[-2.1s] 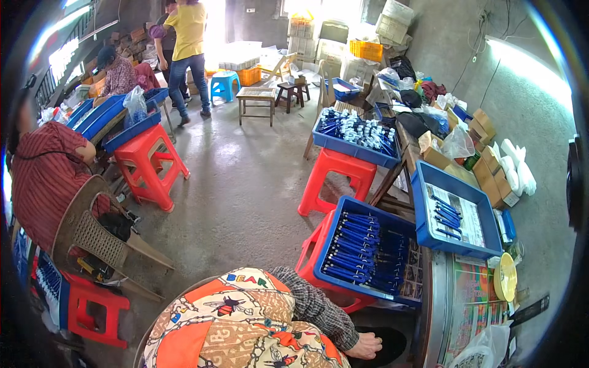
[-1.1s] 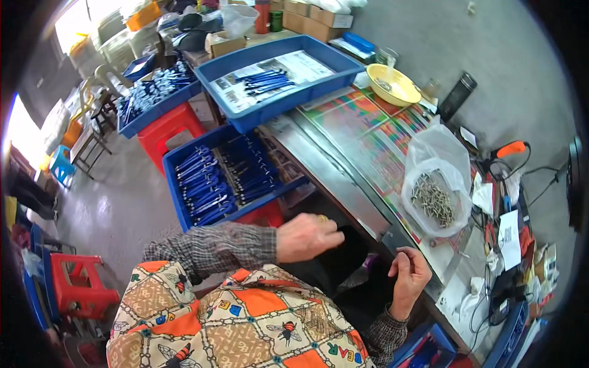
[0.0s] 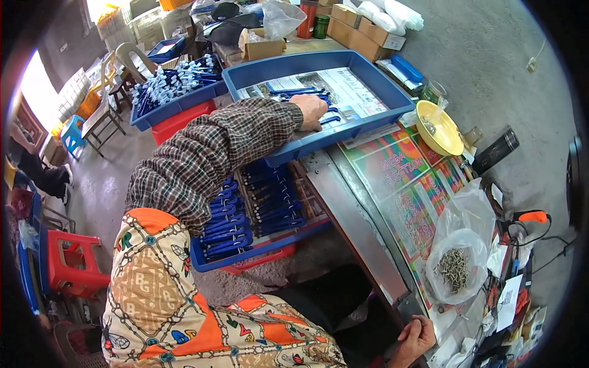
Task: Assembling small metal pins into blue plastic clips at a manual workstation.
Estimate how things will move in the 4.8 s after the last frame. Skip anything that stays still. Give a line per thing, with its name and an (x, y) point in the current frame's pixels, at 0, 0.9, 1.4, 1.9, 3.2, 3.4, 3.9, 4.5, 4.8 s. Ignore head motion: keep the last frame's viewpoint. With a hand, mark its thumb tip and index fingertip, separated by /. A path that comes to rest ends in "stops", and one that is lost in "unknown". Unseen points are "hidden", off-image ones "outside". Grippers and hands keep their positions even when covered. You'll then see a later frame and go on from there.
blue plastic stick-shaped clip: hidden (364, 112) (398, 280) (395, 300) (389, 304) (388, 300) (382, 291) (383, 288) (390, 290)
left hand: (318, 126)/(315, 117) (369, 117)/(366, 114) (406, 279)/(401, 276) (401, 303)/(395, 299) (390, 309)/(383, 306) (393, 304)/(392, 299) (391, 289)/(385, 290) (391, 284)/(386, 288) (394, 293)/(390, 297)
right hand: (419, 320)/(414, 317) (409, 324)/(406, 323) (385, 326)/(390, 324) (368, 326)/(377, 328) (358, 323)/(364, 331) (379, 324)/(388, 326) (444, 281)/(448, 281) (444, 282)/(447, 285) (425, 305)/(429, 306)

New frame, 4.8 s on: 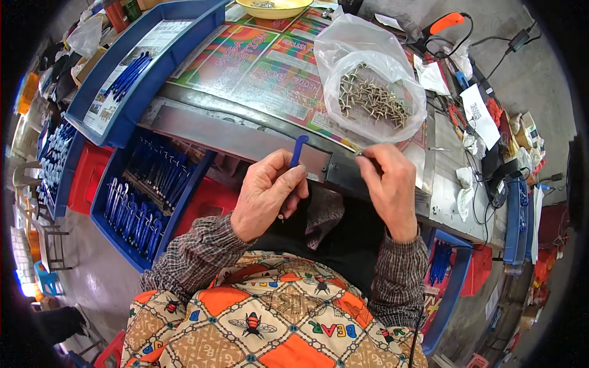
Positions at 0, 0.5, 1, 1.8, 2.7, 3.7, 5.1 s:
blue plastic stick-shaped clip: (293, 167) (305, 187) (302, 194) (304, 198) (307, 201) stops
small metal pin with disc: (359, 154) (326, 202) (325, 208) (327, 211) (328, 213) (331, 216) (333, 217)
left hand: (300, 168)/(302, 176) (317, 194)/(315, 196) (315, 201)/(312, 208) (317, 205)/(314, 211) (320, 209)/(317, 214) (322, 210)/(319, 217) (322, 213)/(319, 217)
right hand: (364, 159)/(370, 157) (335, 208)/(340, 203) (332, 211)/(336, 212) (333, 214)/(335, 214) (334, 215)/(336, 219) (339, 216)/(339, 218) (335, 221)/(338, 215)

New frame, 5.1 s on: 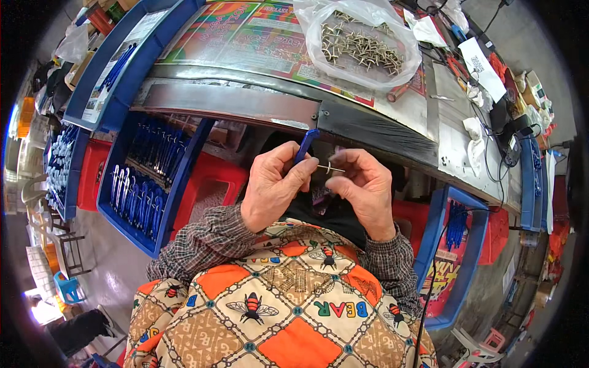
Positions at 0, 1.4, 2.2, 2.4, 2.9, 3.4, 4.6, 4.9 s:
blue plastic stick-shaped clip: (302, 152) (294, 165) (283, 180) (278, 182) (261, 188) (250, 186) stops
small metal pin with disc: (329, 167) (324, 182) (312, 185) (305, 187) (286, 191) (273, 193) stops
left hand: (315, 162)/(312, 167) (293, 176)/(295, 169) (279, 176)/(280, 167) (271, 180)/(273, 172) (251, 185)/(256, 179) (244, 189)/(251, 182) (251, 194)/(255, 185) (252, 194)/(256, 187)
right hand: (332, 171)/(334, 165) (316, 190)/(324, 178) (304, 195)/(315, 182) (299, 197)/(309, 183) (280, 202)/(290, 188) (267, 203)/(277, 187) (262, 204)/(273, 189) (262, 203)/(274, 191)

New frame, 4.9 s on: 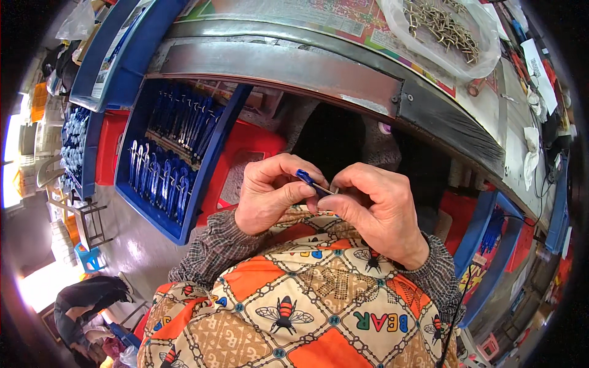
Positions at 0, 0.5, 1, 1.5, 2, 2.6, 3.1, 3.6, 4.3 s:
blue plastic stick-shaped clip: (308, 180) (314, 184) (328, 184) (331, 176) (330, 177) (326, 169) (327, 165) stops
small metal pin with disc: (333, 192) (337, 192) (343, 193) (346, 191) (349, 189) (347, 181) stops
left hand: (310, 191)/(313, 180) (312, 192)/(319, 181) (315, 189)/(322, 177) (325, 190)/(330, 174) (327, 189)/(331, 178) (325, 181)/(326, 174) (327, 179)/(328, 171) (327, 177)/(328, 174) (329, 179)/(331, 177)
right hand: (324, 205)/(338, 190) (330, 204)/(342, 192) (335, 203)/(350, 187) (346, 195)/(348, 180) (341, 201)/(353, 182) (341, 193)/(355, 172) (343, 185)/(350, 164) (340, 187)/(349, 164) (345, 189)/(355, 170)

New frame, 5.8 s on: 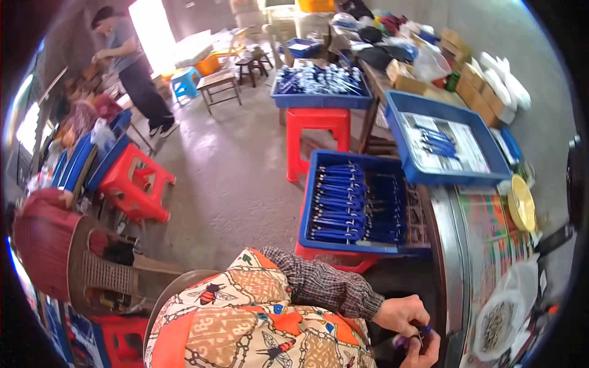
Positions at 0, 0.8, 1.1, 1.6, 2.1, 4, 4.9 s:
blue plastic stick-shaped clip: (424, 332) hidden hidden hidden hidden (414, 340) (412, 340)
small metal pin with disc: hidden hidden hidden hidden hidden (424, 346) (401, 359)
left hand: (413, 336)/(413, 329) (427, 328)/(429, 320) (426, 329)/(433, 321) (427, 330)/(430, 322) (427, 330)/(430, 323) (408, 340)/(421, 330) (424, 336)/(429, 327)
right hand: (420, 336)/(424, 332) (432, 324)/(434, 318) (435, 323)/(433, 318) (432, 324)/(432, 320) (430, 326)/(433, 320) (421, 346)/(424, 347) (393, 359)/(400, 358)

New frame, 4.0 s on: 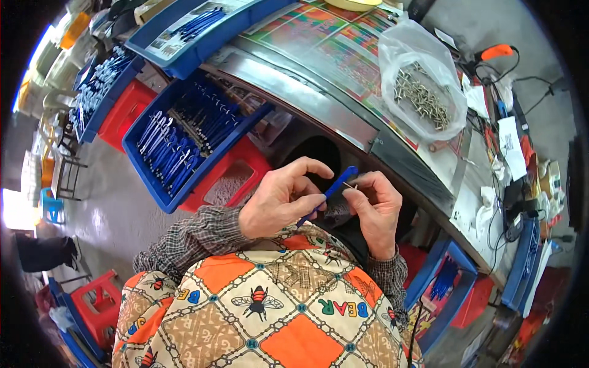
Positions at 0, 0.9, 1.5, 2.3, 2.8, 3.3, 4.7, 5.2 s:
blue plastic stick-shaped clip: (329, 193) (320, 197) (332, 223) (379, 194) (352, 208) (352, 205) (343, 206) (342, 206)
small metal pin with disc: (352, 187) (335, 224) (356, 205) (361, 215) (368, 215) (365, 207) stops
left hand: (320, 200)/(326, 177) (327, 182)/(325, 169) (314, 217)/(333, 192) (331, 223)/(359, 179) (340, 222)/(348, 209) (339, 220)/(346, 207) stops
right hand: (347, 190)/(353, 188) (326, 232)/(333, 223) (347, 210)/(355, 202) (353, 221)/(360, 213) (357, 219)/(368, 213) (363, 209)/(360, 208) (358, 206)/(354, 203) (350, 210)/(357, 201)

